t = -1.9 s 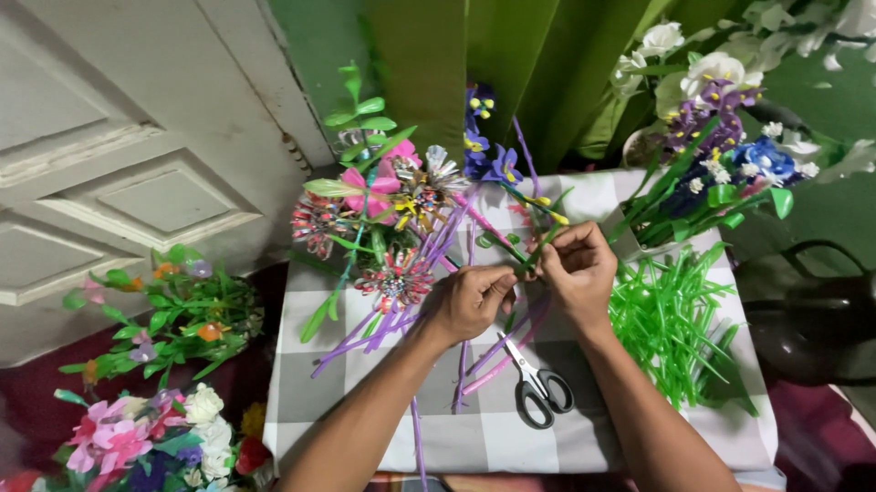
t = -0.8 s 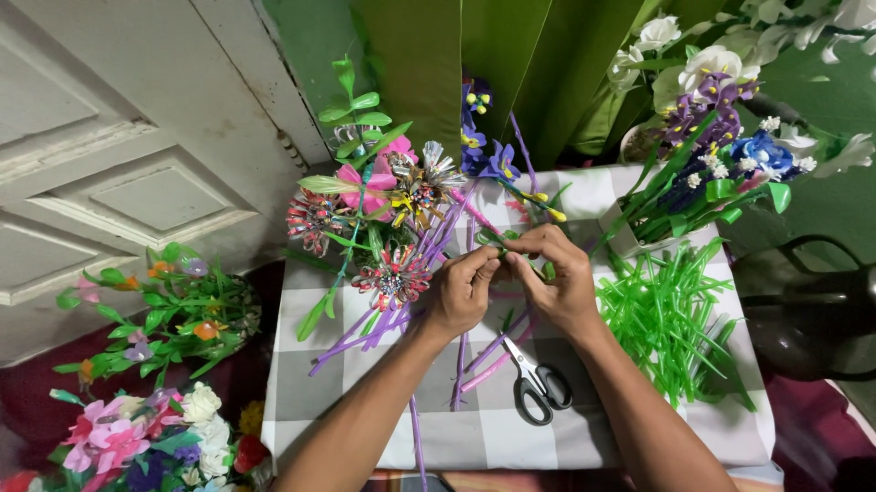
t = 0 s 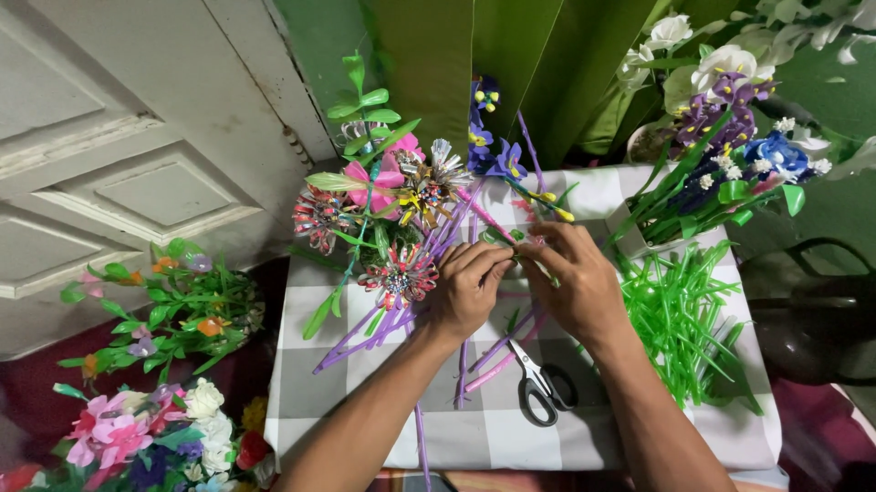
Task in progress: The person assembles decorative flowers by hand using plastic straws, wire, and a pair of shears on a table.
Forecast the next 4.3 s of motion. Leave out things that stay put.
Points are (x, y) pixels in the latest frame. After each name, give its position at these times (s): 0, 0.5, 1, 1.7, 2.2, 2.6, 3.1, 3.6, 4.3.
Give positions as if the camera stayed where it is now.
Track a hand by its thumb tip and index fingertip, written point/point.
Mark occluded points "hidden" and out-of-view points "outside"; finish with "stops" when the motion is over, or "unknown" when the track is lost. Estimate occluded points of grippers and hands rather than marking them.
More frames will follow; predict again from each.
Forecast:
right hand: (528, 256)/(521, 249) (526, 249)/(521, 254) (529, 247)/(536, 260) (527, 248)/(527, 229) (521, 250)/(529, 231) (525, 245)/(511, 241) (525, 252)/(531, 265) (526, 248)/(525, 252) (521, 251)/(521, 234)

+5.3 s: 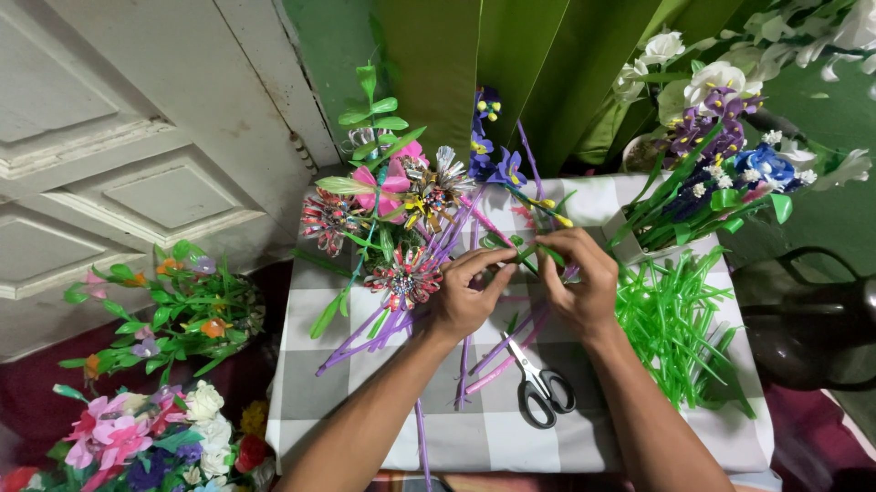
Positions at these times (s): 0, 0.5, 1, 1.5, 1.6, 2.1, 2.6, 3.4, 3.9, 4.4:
left hand: (515, 264)/(520, 255) (511, 265)/(513, 262) (516, 272)/(516, 270) (517, 268)/(512, 266) (512, 267)/(513, 264) (516, 273)/(516, 272) (513, 266)/(514, 264) stops
right hand: (541, 248)/(535, 242) (548, 242)/(546, 246) (566, 240)/(547, 242) (542, 251)/(547, 243) (545, 256)/(579, 220) (544, 246)/(568, 229) (529, 251)/(554, 244) (514, 258)/(508, 238) (524, 263)/(531, 268) (529, 257)/(521, 256)

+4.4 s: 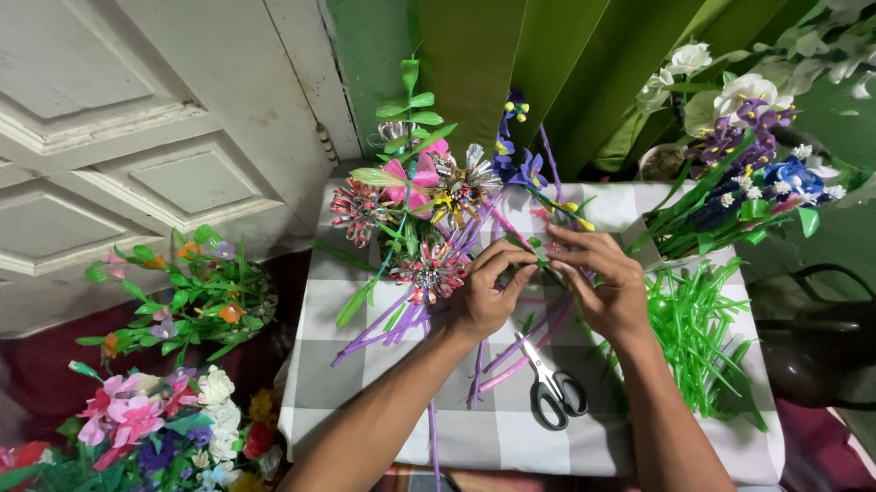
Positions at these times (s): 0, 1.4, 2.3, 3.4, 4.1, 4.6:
right hand: (552, 257)/(544, 256) (547, 267)/(551, 269) (547, 268)/(571, 284) (551, 269)/(564, 256) stops

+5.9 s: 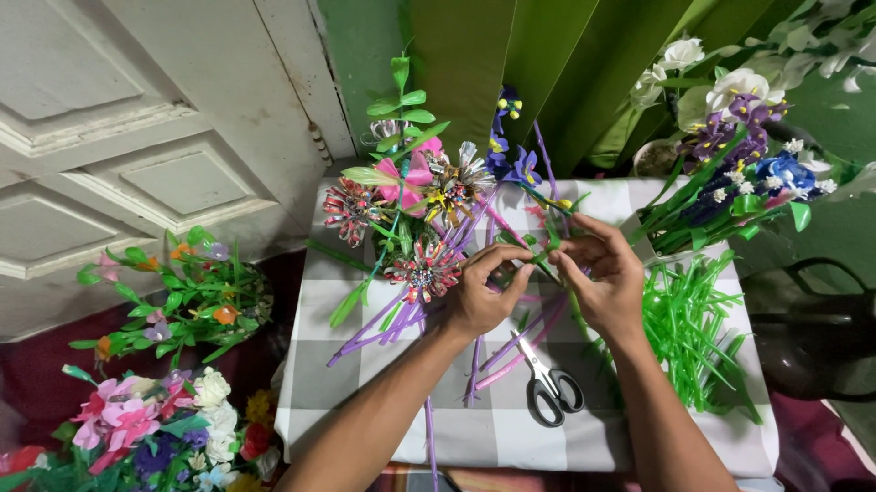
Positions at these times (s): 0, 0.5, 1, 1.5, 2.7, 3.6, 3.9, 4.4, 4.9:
left hand: (532, 265)/(534, 258) (527, 260)/(532, 253) (525, 262)/(528, 252) (521, 256)/(527, 251) (522, 262)/(515, 239) (521, 251)/(522, 239) (524, 254)/(524, 242) (525, 256)/(523, 240) (532, 261)/(536, 256)
right hand: (557, 255)/(578, 212) (531, 260)/(535, 238) (534, 260)/(538, 232) (538, 254)/(555, 230) (539, 259)/(544, 262) (551, 251)/(552, 259) (554, 245)/(549, 246) (559, 244)/(556, 221) (566, 248)/(595, 210)

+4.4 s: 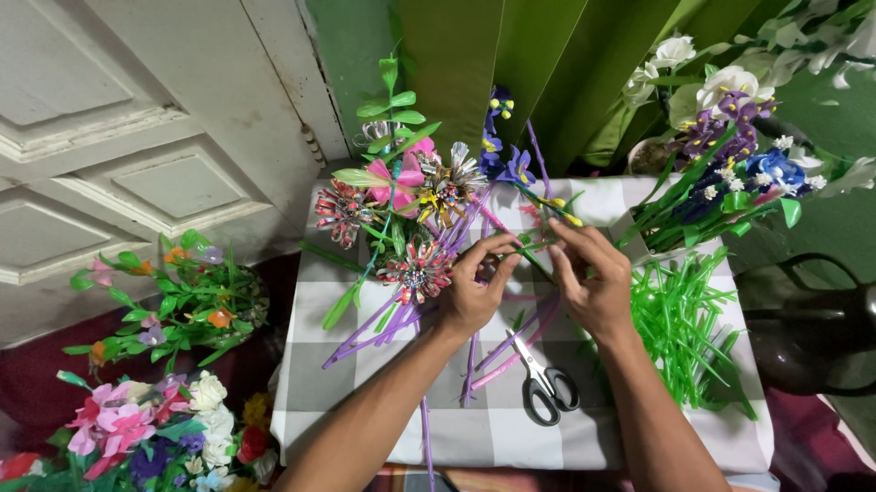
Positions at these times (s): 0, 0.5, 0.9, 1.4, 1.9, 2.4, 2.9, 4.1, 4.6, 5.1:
green plastic straw strip: (535, 245) (545, 248) (567, 243) (568, 262) hidden hidden hidden hidden hidden hidden
purple plastic straw: hidden hidden hidden hidden hidden hidden (492, 207) (519, 246) (707, 150) (479, 192)
left hand: (519, 257)/(518, 240) (527, 261)/(531, 256) (527, 260)/(531, 256) (524, 269)/(532, 267) (512, 276)/(517, 253) (473, 252)/(478, 239) (481, 226)/(492, 217) (484, 260)/(494, 252) (494, 256)/(466, 210) (517, 272)/(527, 237)
right hand: (553, 244)/(550, 221) (560, 248)/(589, 210) (587, 245)/(639, 184) (611, 244)/(619, 222) (675, 249)/(688, 236) (676, 281)/(684, 267) (522, 230)/(520, 222) (552, 252)/(548, 242) (754, 226)/(728, 230) (542, 267)/(537, 261)

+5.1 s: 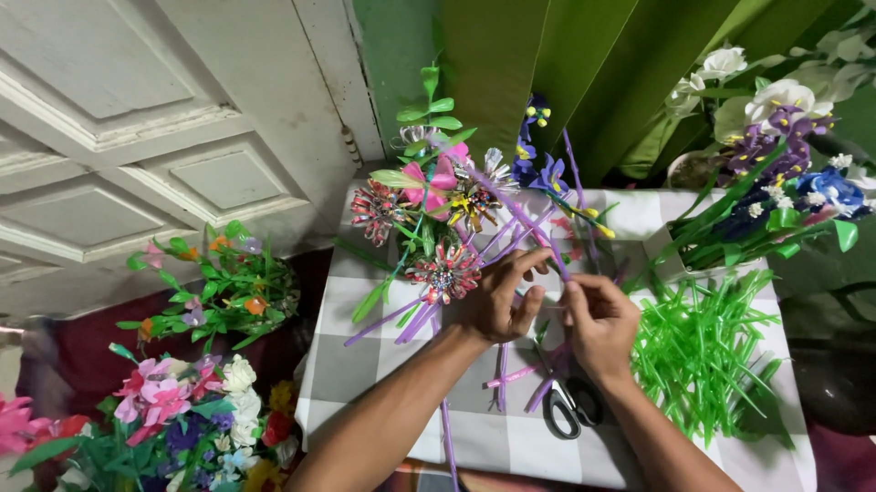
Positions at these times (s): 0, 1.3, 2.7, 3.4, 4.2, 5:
purple plastic straw: (509, 205) (561, 181) (650, 200) (551, 194) (613, 208) (609, 201)
left hand: (544, 287)/(557, 253) (542, 266)/(547, 261) (557, 294)/(560, 286) (550, 267)/(551, 270) (551, 271)/(553, 269) (554, 274)/(553, 273)
right hand: (570, 283)/(565, 277) (544, 287)/(543, 283) (586, 269)/(589, 261) (552, 279)/(566, 249) (556, 276)/(559, 278) (559, 272)/(552, 278)

